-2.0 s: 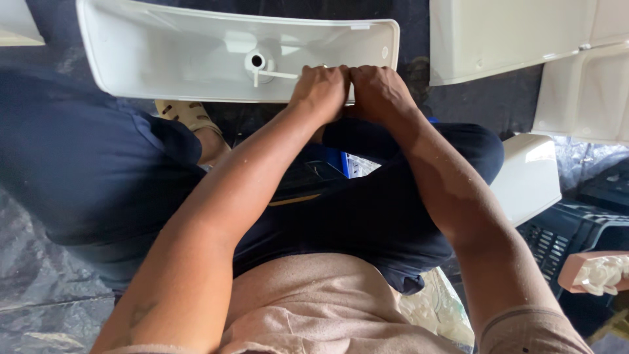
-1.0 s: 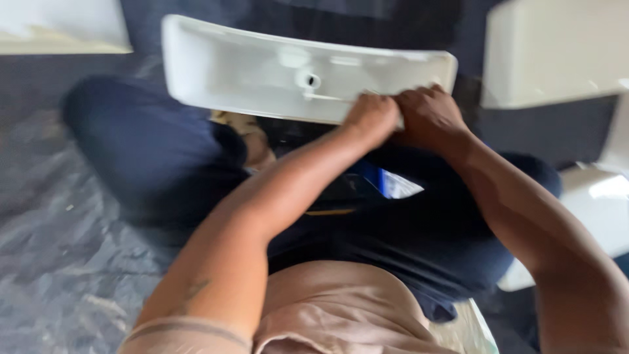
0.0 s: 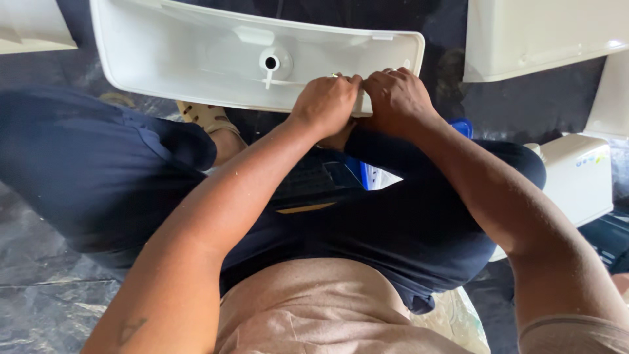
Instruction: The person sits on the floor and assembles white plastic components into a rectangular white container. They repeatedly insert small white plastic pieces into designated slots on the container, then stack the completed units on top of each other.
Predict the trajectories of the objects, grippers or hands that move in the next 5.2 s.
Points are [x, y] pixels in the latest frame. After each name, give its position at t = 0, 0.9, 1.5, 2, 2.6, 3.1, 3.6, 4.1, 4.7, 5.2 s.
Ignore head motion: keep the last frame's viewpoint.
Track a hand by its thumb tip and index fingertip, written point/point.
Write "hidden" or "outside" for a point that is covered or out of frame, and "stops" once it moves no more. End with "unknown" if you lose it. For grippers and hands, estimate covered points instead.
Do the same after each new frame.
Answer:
white plastic cistern tank: [260, 57] [256, 57] [257, 60] [252, 39] outside outside outside outside outside [2, 176]
white plastic lever rod: [293, 84] [287, 77] [295, 71] [311, 36] hidden hidden hidden hidden hidden hidden
left hand: [350, 92]/[351, 86] [334, 93]/[344, 78] [342, 86]/[339, 82] [284, 53]/[279, 51] outside outside outside [3, 224]/[29, 217] [5, 215]/[18, 213] [29, 192]/[35, 201]
right hand: [359, 116]/[368, 91] [357, 123]/[365, 88] [362, 113]/[358, 79] [391, 32]/[391, 16] outside outside outside [474, 70]/[491, 59] [482, 108]/[492, 95] [474, 117]/[502, 114]

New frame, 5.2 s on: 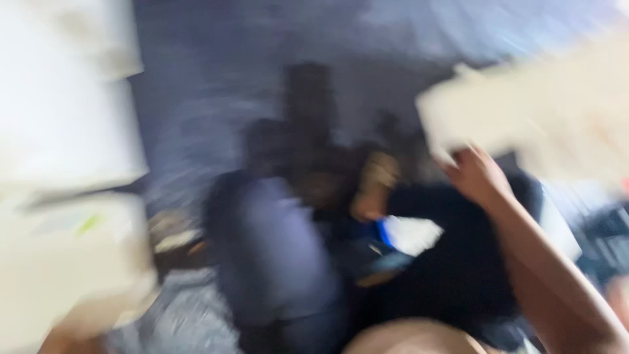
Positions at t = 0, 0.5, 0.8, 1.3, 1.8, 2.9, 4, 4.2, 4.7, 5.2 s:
white plastic cistern tank: [64, 265] [130, 229] [173, 205] [173, 205] [173, 205] hidden hidden hidden hidden hidden
white plastic cistern tank: [501, 108] [501, 108] [498, 122] [453, 118] [365, 143] [331, 159] [329, 167] [329, 170] [336, 175] [360, 174]
white plastic lever rod: hidden hidden hidden hidden hidden hidden [456, 280] outside hidden hidden
left hand: [74, 286]/[68, 301] [241, 214]/[208, 214] [283, 232]/[243, 229] [405, 168]/[373, 116] [250, 182]/[240, 162] [314, 179]/[309, 173] [305, 191]/[298, 181] [302, 187]/[295, 178] [305, 188]/[298, 178] [326, 195]/[320, 185]
right hand: [445, 166]/[460, 163] [505, 175]/[499, 178] [452, 146]/[449, 148] [408, 106]/[405, 91] [359, 173]/[361, 166] [524, 201]/[539, 191] [463, 306]/[469, 311] outside outside outside

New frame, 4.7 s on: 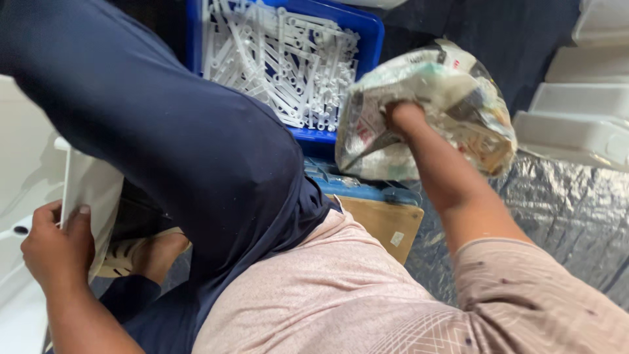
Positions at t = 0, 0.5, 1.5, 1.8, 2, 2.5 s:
white plastic cistern tank: [44, 202] [41, 185] [36, 232] [39, 223] [95, 166] [100, 185]
left hand: [83, 213]/[64, 215] [96, 197]/[80, 197] [102, 186]/[93, 188] [103, 189]/[86, 186] [106, 193]/[96, 191] [104, 203]/[96, 201]
right hand: [386, 118]/[390, 113] [411, 134]/[408, 124] [392, 108]/[386, 94] [412, 103]/[408, 86] [434, 109]/[431, 95] [412, 115]/[399, 100]

